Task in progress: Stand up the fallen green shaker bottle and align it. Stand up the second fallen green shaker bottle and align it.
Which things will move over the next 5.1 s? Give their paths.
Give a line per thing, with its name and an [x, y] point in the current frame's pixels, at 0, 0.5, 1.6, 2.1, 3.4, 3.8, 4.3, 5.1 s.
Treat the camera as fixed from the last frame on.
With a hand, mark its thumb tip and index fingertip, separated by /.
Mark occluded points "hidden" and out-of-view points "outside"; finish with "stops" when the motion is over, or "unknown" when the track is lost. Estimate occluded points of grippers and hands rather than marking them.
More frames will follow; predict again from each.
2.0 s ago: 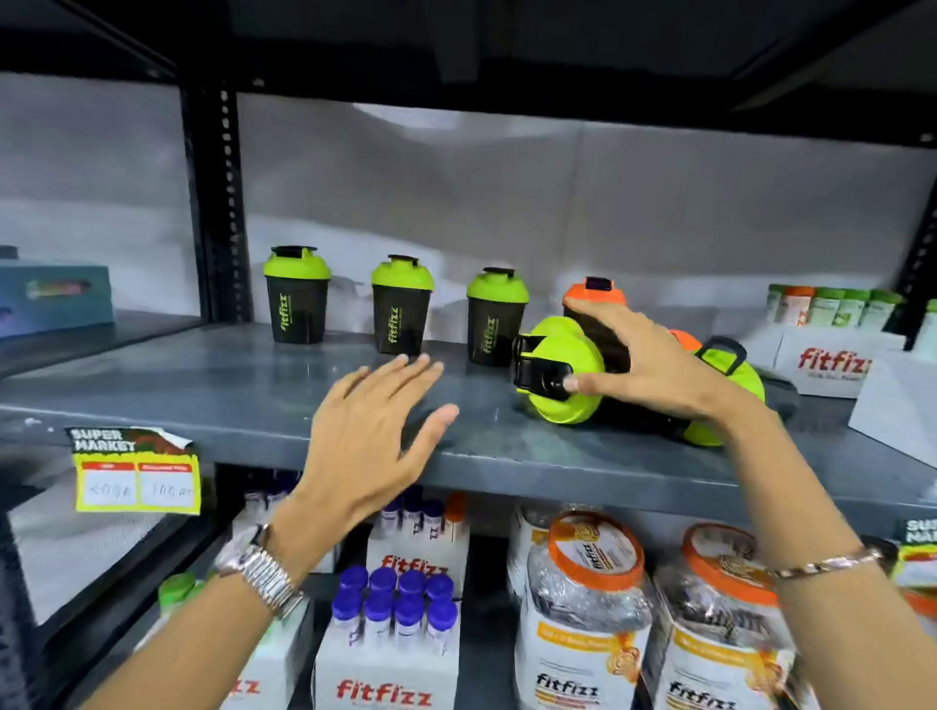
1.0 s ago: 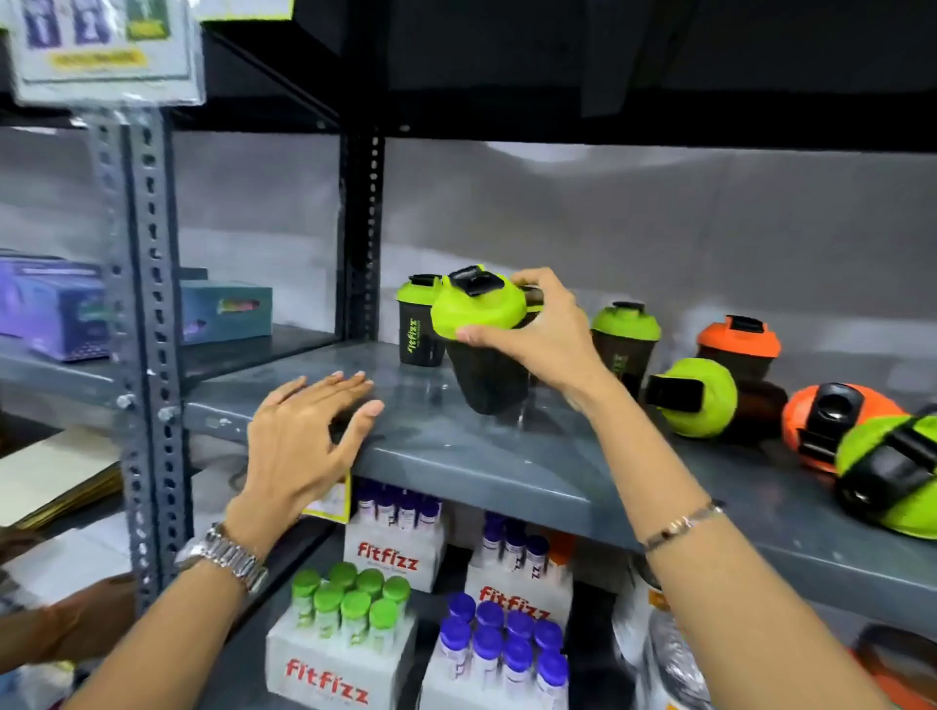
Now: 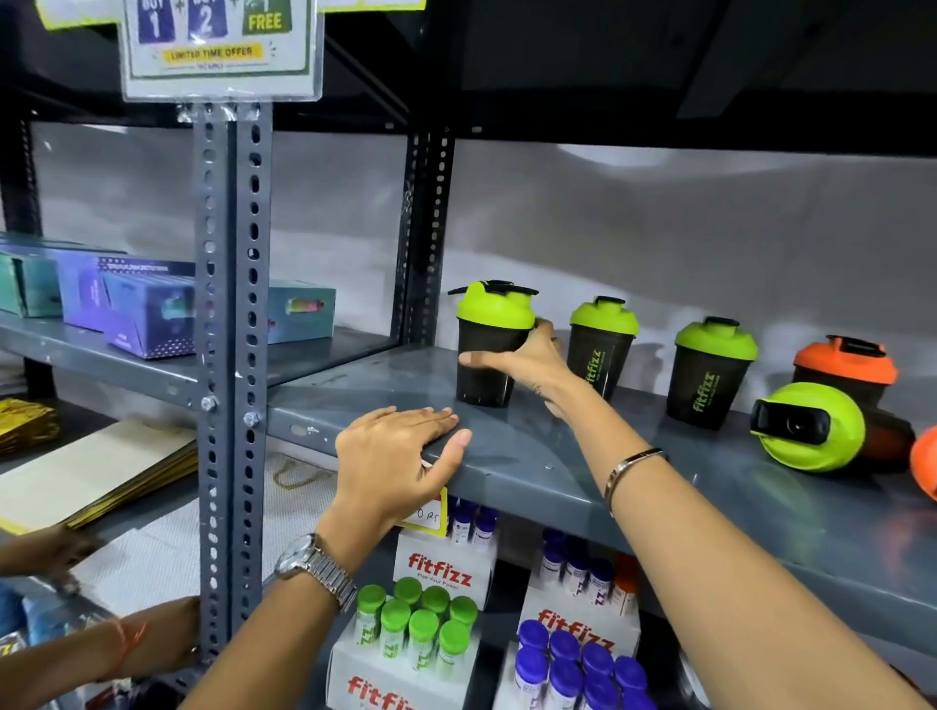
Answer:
black shaker bottle with green lid: outside outside outside outside [699, 375] [607, 367] [615, 372] [606, 367]
left hand: [461, 428]/[456, 431] [460, 427]/[455, 429] [534, 438]/[529, 416] [893, 575]/[839, 534] [653, 465]/[608, 442] [613, 487]/[584, 466] [610, 486]/[587, 474] [612, 486]/[590, 472]
right hand: [463, 354]/[527, 324] [467, 361]/[514, 337] [518, 361]/[565, 324] [936, 401]/outside [693, 361]/[757, 309] [599, 329]/[655, 326] [591, 385]/[663, 360] [582, 365]/[658, 346]

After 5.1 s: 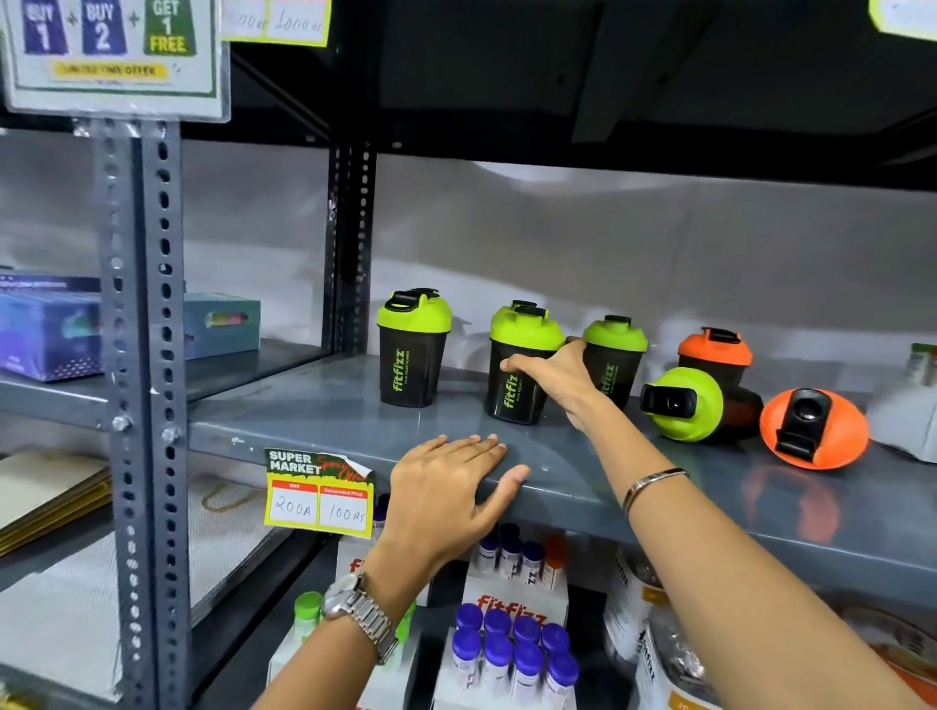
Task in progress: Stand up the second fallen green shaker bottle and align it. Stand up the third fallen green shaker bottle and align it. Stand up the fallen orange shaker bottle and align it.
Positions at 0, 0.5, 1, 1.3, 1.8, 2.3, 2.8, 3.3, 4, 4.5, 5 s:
black shaker bottle with green lid: [698, 405] [698, 405] [698, 405] [710, 408] [694, 380] [637, 382] stops
left hand: [518, 466]/[503, 457] [518, 466]/[501, 458] [538, 466]/[520, 444] [616, 494]/[587, 472] [618, 495]/[590, 477] [620, 494]/[590, 477] [620, 496]/[590, 478] [619, 495]/[591, 478] [619, 495]/[591, 480] [617, 497]/[587, 479] [714, 529]/[670, 497]
right hand: [497, 363]/[565, 343] [500, 383]/[563, 351] [602, 390]/[637, 323] [705, 448]/[686, 364] [653, 395]/[680, 331] [613, 368]/[669, 343] [615, 394]/[658, 374] [591, 394]/[663, 375] [596, 398]/[649, 383] [629, 409]/[667, 377] [826, 471]/[803, 383]

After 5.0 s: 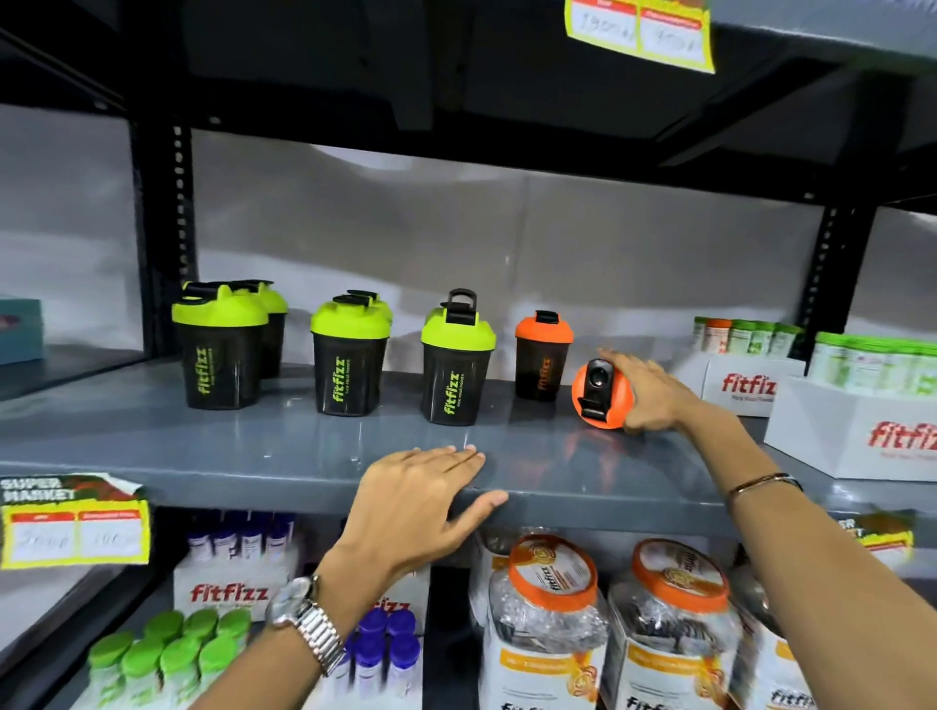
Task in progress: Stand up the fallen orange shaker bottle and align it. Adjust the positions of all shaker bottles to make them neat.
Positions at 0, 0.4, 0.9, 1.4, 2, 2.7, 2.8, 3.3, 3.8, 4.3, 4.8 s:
black shaker bottle with orange lid: [612, 394] [592, 367] [560, 371] [556, 372] [557, 373] [559, 373] [558, 374] [566, 376] stops
left hand: [498, 493]/[475, 470] [498, 492]/[477, 468] [496, 491]/[477, 469] [498, 490]/[477, 469] [498, 491]/[479, 469] [475, 425]/[420, 375] [465, 436]/[420, 382] [458, 433]/[442, 382] [438, 447]/[415, 382] [257, 388]/[175, 351] [234, 386]/[192, 355]
right hand: [614, 429]/[603, 355] [568, 383]/[601, 328] [524, 356]/[592, 345] [523, 381]/[592, 358] [526, 404]/[579, 376] [541, 426]/[577, 389] [539, 428]/[567, 391] [554, 432]/[573, 394] [555, 417]/[614, 379] [313, 416]/[378, 372] [311, 395]/[369, 373]

